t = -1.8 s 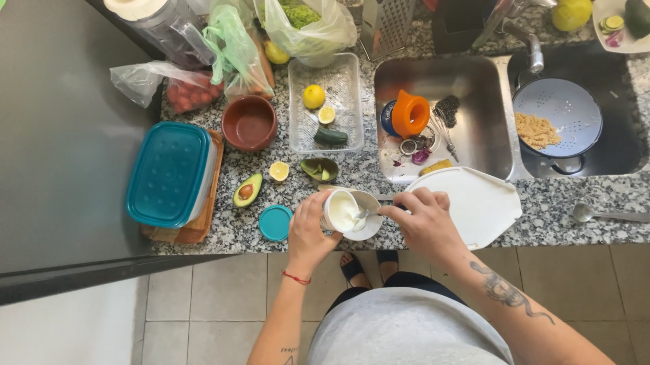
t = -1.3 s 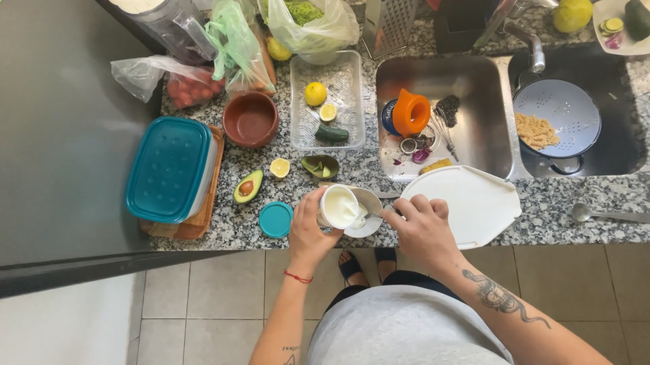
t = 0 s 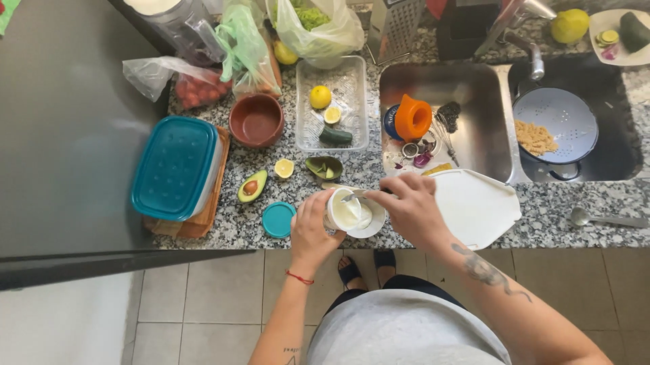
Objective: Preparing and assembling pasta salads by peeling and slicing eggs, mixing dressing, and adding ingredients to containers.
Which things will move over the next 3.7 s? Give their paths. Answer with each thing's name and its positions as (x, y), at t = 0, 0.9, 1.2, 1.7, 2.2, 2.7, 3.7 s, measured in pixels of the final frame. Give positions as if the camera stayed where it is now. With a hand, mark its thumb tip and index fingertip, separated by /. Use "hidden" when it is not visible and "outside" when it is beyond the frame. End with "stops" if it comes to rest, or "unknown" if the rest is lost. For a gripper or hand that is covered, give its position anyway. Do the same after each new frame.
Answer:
white yogurt tub: (344, 209) (345, 206) (346, 205) (346, 206) (346, 207) (347, 204) (315, 200)
black-handled spoon: (364, 194) (367, 197) (367, 193) (373, 206) (376, 202) (375, 207) (381, 210)
left hand: (344, 228)/(333, 191) (342, 225)/(339, 187) (342, 226)/(341, 186) (342, 226)/(341, 187) (340, 226)/(341, 186) (340, 224)/(340, 185) (334, 222)/(302, 186)
right hand: (387, 196)/(369, 196) (390, 199)/(374, 199) (391, 196)/(375, 194) (396, 207)/(373, 210) (399, 203)/(380, 202) (402, 215)/(378, 210) (400, 216)/(387, 209)

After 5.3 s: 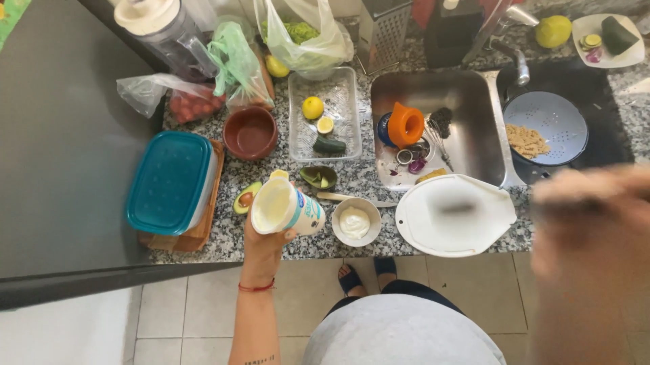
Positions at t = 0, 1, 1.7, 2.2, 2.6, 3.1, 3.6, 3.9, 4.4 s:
white yogurt tub: (284, 208) (305, 213) (297, 207) stops
black-handled spoon: (513, 208) (439, 198) (445, 184) (451, 170) (523, 177) (503, 165) (361, 171) (348, 168) (348, 168)
round teal lid: (273, 231) (273, 231) (276, 230) (276, 225) (310, 210) (310, 210) (276, 223) (251, 212) (303, 203)
left hand: (293, 232)/(275, 185) (319, 223)/(286, 198) (298, 244)/(262, 214) (294, 238)/(263, 211) (400, 156)/(401, 151) (409, 168)/(408, 158) (292, 238)/(260, 211) (277, 224)/(243, 198) (315, 222)/(298, 184)
right hand: (537, 221)/(545, 211) (456, 216)/(451, 203) (458, 199)/(454, 193) (466, 185)/(465, 179) (540, 193)/(533, 185) (514, 175)/(505, 164) (379, 177)/(362, 166) (376, 176)/(363, 163) (318, 198)/(318, 193)

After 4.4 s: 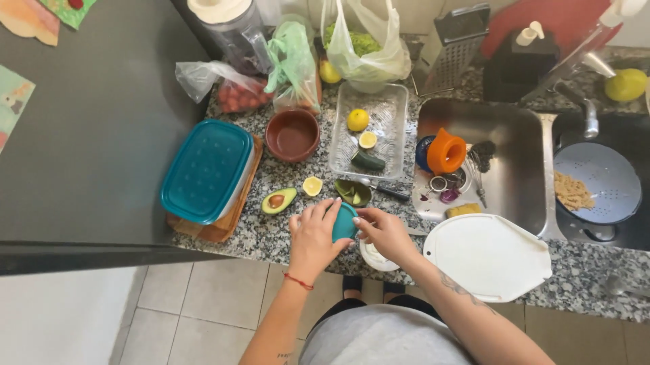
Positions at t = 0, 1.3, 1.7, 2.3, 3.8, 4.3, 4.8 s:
black-handled spoon: (386, 190) (386, 190) (386, 190) (477, 198) (572, 150) (568, 161) (611, 147)
round teal lid: (343, 223) (270, 239) (294, 236) (282, 237) stops
left hand: (348, 241)/(338, 200) (287, 249)/(269, 217) (316, 245)/(289, 209) (454, 198)/(450, 177) (558, 143)/(544, 147) (543, 144)/(535, 150) (551, 110)/(559, 114)
right hand: (356, 219)/(355, 212) (450, 212)/(441, 198) (421, 208)/(421, 202) (499, 212)/(489, 200) (597, 153)/(582, 162) (603, 163)/(586, 168) (630, 157)/(623, 152)

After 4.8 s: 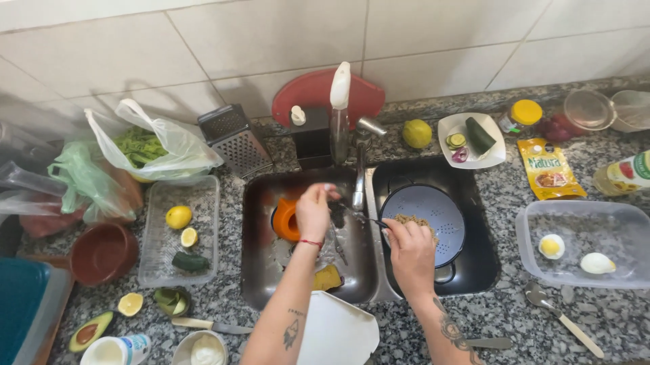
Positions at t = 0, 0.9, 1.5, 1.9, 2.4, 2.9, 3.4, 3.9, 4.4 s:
white yogurt tub: (114, 352) (114, 352) (114, 352) (114, 352) (104, 360) outside outside outside outside
black-handled spoon: (374, 221) (431, 265) (377, 303) (332, 334) outside outside outside outside outside
left hand: (331, 187)/(341, 188) (391, 152)/(383, 131) (383, 352)/(396, 348) outside outside/(44, 353) outside outside outside outside
right hand: (388, 230)/(386, 224) (451, 298)/(447, 275) (458, 240)/(447, 226) unknown

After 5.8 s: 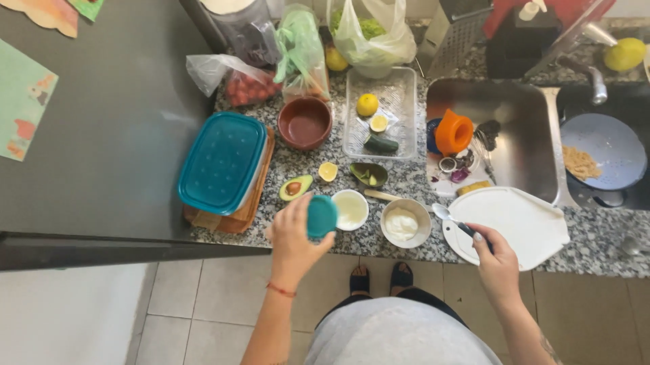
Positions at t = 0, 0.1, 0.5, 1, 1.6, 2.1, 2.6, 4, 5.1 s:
black-handled spoon: (459, 225) (458, 223) (456, 221) (439, 215) (443, 222) (444, 228) (431, 228) (482, 218) (487, 223)
round teal lid: (320, 216) (345, 214) (350, 207) (318, 205) stops
left hand: (332, 233)/(311, 195) (349, 234)/(340, 193) (372, 224)/(374, 186) (333, 217)/(344, 183) (371, 254)/(373, 245) (383, 247)/(386, 243) (417, 262)/(417, 193) (405, 253)/(395, 191) (338, 217)/(337, 214)
right hand: (478, 237)/(468, 227) (476, 233)/(467, 221) (475, 232)/(468, 221) (456, 219)/(448, 215) (456, 230)/(455, 222) (466, 232)/(461, 231) (449, 242)/(438, 235) (505, 224)/(500, 218) (430, 261)/(434, 249)

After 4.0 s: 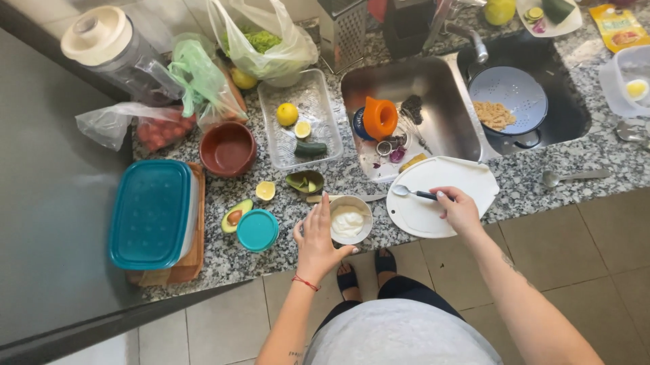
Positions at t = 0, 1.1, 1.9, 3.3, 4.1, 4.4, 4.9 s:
lemon half: (265, 191) (265, 191) (265, 191) (353, 227) (352, 208) stops
left hand: (354, 249)/(325, 194) (266, 241)/(266, 238) (254, 149)/(261, 153) (346, 249)/(345, 198) (294, 232)/(303, 201) (292, 239)/(303, 208) (294, 242)/(306, 210)
right hand: (439, 193)/(434, 189) (374, 251)/(376, 239) (475, 218)/(474, 208) (354, 245)/(343, 212) (344, 228)/(339, 204) (339, 231)/(335, 210) (339, 230)/(336, 211)

